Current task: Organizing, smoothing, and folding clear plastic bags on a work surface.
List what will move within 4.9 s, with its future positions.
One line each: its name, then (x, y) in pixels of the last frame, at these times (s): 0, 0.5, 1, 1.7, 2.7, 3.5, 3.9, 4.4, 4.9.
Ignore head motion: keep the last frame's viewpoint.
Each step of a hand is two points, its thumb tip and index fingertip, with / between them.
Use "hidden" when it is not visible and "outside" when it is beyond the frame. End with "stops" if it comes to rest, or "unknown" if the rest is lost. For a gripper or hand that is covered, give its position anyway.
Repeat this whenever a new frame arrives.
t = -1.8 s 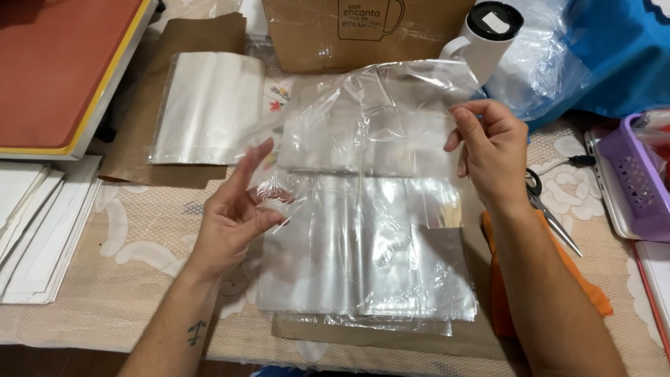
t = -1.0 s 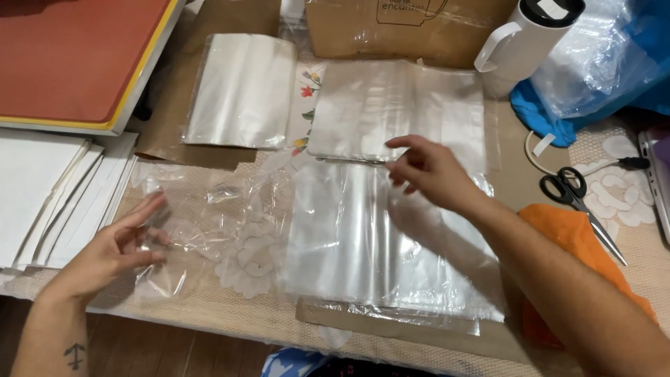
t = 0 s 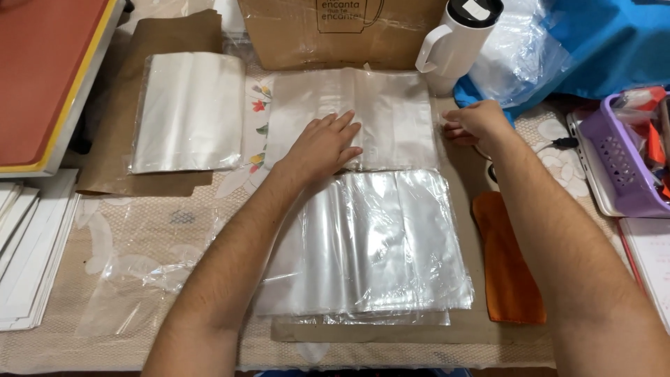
stack of small clear plastic bags: (354, 118) (353, 122) (352, 124) (348, 120) (308, 113) (318, 115) (314, 114) (312, 114) (322, 106)
left hand: (360, 150)/(358, 127) (354, 158)/(353, 132) (353, 159)/(348, 132) (351, 155)/(347, 132) (274, 74)/(332, 90) (284, 91)/(333, 102) (271, 126)/(319, 134) (270, 107)/(323, 116) (283, 81)/(338, 93)
right hand: (444, 114)/(454, 115) (429, 115)/(439, 126) (417, 118)/(439, 118) (393, 102)/(410, 94) (302, 99)/(306, 94) (362, 103)/(364, 113) (347, 107)/(353, 119) (341, 98)/(337, 117) (330, 103)/(341, 116)

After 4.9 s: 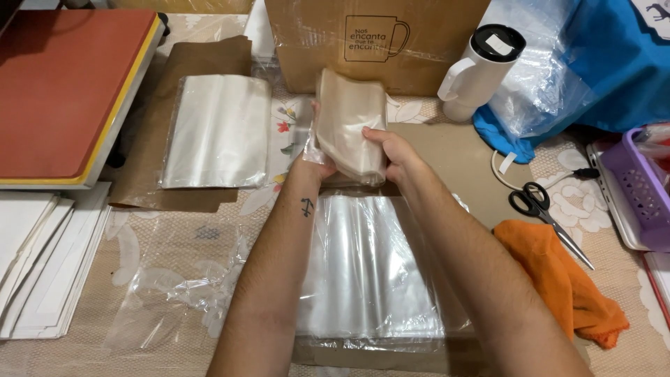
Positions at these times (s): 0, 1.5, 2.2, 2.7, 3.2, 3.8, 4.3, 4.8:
stack of small clear plastic bags: (350, 128) (365, 137) (358, 136) (376, 75) (393, 104) (401, 107) (405, 126) (400, 151)
left hand: (311, 102)/(361, 115) (330, 135)/(316, 125) (313, 126)/(308, 131) (346, 109)/(328, 88) (373, 120)/(348, 79) (388, 123)/(355, 80) (361, 86)/(374, 99) (389, 118)/(382, 120)
right hand: (353, 124)/(362, 136) (375, 112)/(393, 130) (367, 126)/(381, 122) (387, 98)/(411, 79) (399, 124)/(416, 115) (393, 136)/(404, 120) (419, 133)/(415, 143) (433, 153)/(416, 160)

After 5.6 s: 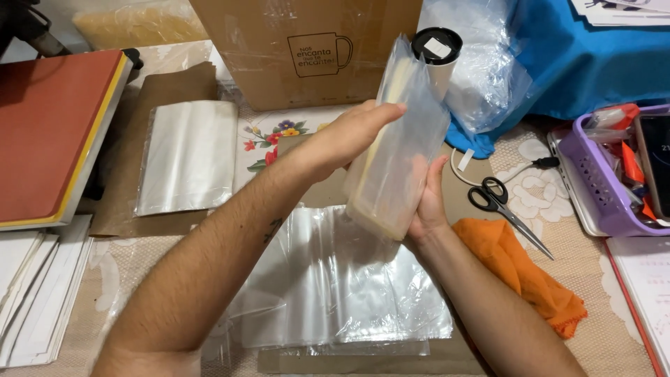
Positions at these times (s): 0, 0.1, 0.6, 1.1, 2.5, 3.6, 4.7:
stack of small clear plastic bags: (398, 145) (398, 147) (397, 156) (385, 161) (375, 164) (338, 100) (354, 150)
left hand: (407, 106)/(392, 114) (399, 109)/(389, 113) (384, 136)/(390, 127) (365, 113)/(361, 114) (364, 150)/(354, 143) (328, 124)/(307, 112) (314, 146)/(313, 141)
right hand: (447, 147)/(397, 144) (451, 147)/(398, 142) (441, 153)/(390, 145) (426, 154)/(391, 156) (391, 159)/(399, 164) (396, 121)/(376, 123) (389, 135)/(392, 132)

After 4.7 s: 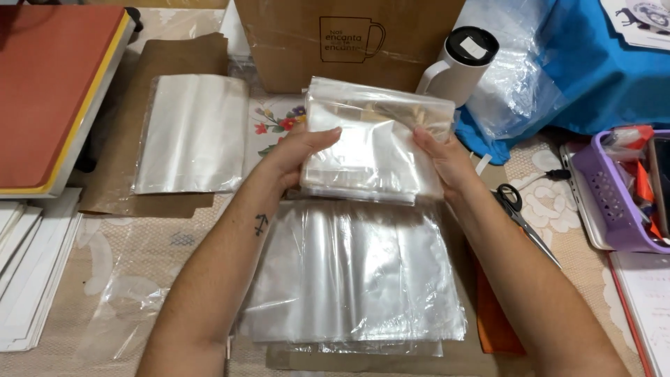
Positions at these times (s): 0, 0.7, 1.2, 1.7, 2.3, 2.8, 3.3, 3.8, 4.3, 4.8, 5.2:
single clear plastic bag: (152, 283) (152, 283) (152, 283) (169, 302) (180, 268) (249, 245) (315, 190) (319, 179) (314, 194) (318, 189) (314, 184)
stack of small clear plastic bags: (377, 141) (365, 152) (369, 138) (383, 136) (405, 142) (421, 134) (440, 127) (436, 130) (427, 134) stops
left hand: (339, 133)/(334, 128) (325, 136)/(322, 123) (284, 154)/(279, 141) (311, 276)/(277, 270) (259, 293)/(276, 250) (274, 185)/(283, 153) (269, 137)/(276, 113) (311, 132)/(314, 88) (308, 263)/(331, 243) (305, 252)/(333, 228) (316, 232)/(324, 237)
right hand: (414, 130)/(414, 127) (395, 144)/(403, 146) (413, 156)/(407, 156) (418, 168)/(414, 170) (437, 179)/(430, 177) (453, 175)/(441, 174) (465, 172)/(461, 173) (465, 173)/(459, 170) (457, 171)/(447, 170) stops

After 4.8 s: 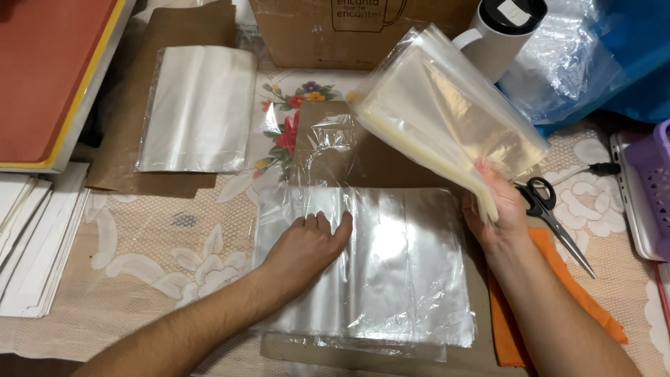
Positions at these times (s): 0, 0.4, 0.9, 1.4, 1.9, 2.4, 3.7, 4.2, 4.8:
single clear plastic bag: (319, 178) (313, 172) (311, 167) (296, 168) (296, 168) (296, 168) (297, 168) (304, 164) (310, 162)
stack of small clear plastic bags: (450, 115) (448, 116) (444, 117) (425, 136) (390, 165) (406, 149) (452, 188) (447, 196) (445, 204)
left hand: (309, 241)/(339, 218) (320, 221)/(328, 228) (334, 214)/(346, 212) (383, 140)/(391, 128) (348, 106)/(370, 118) (380, 119)/(389, 131) (321, 200)/(322, 207) (313, 193)/(314, 195) (318, 188)/(327, 190)
right hand: (485, 163)/(472, 156) (484, 163)/(473, 157) (485, 167)/(475, 161) (460, 179)/(461, 164) (427, 203)/(427, 184) (456, 186)/(459, 173) (512, 230)/(512, 224) (502, 231)/(492, 219) (498, 235)/(476, 218)

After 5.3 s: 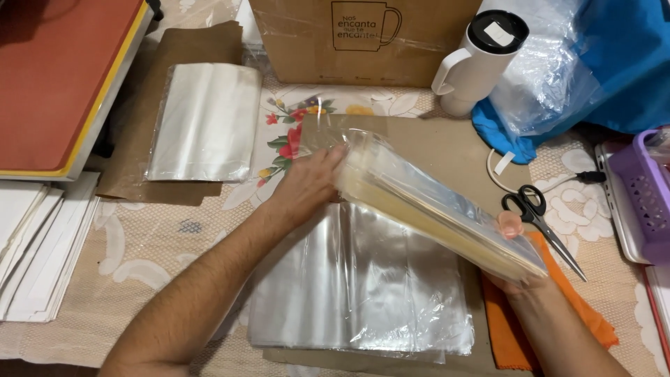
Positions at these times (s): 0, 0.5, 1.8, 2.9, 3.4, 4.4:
single clear plastic bag: (330, 152) (352, 151) (424, 111) (358, 67) (408, 46) (413, 46)
stack of small clear plastic bags: (440, 209) (431, 222) (453, 159) (420, 106) (444, 77) (433, 82)
left hand: (339, 192)/(342, 164) (367, 189)/(382, 159) (405, 195)/(474, 144) (333, 56)/(288, 82) (435, 120)/(332, 35) (412, 72)/(415, 44)
right hand: (488, 233)/(458, 216) (490, 243)/(449, 227) (492, 214)/(486, 195) (469, 189)/(460, 163) (479, 160)/(478, 142) (467, 169)/(465, 151)

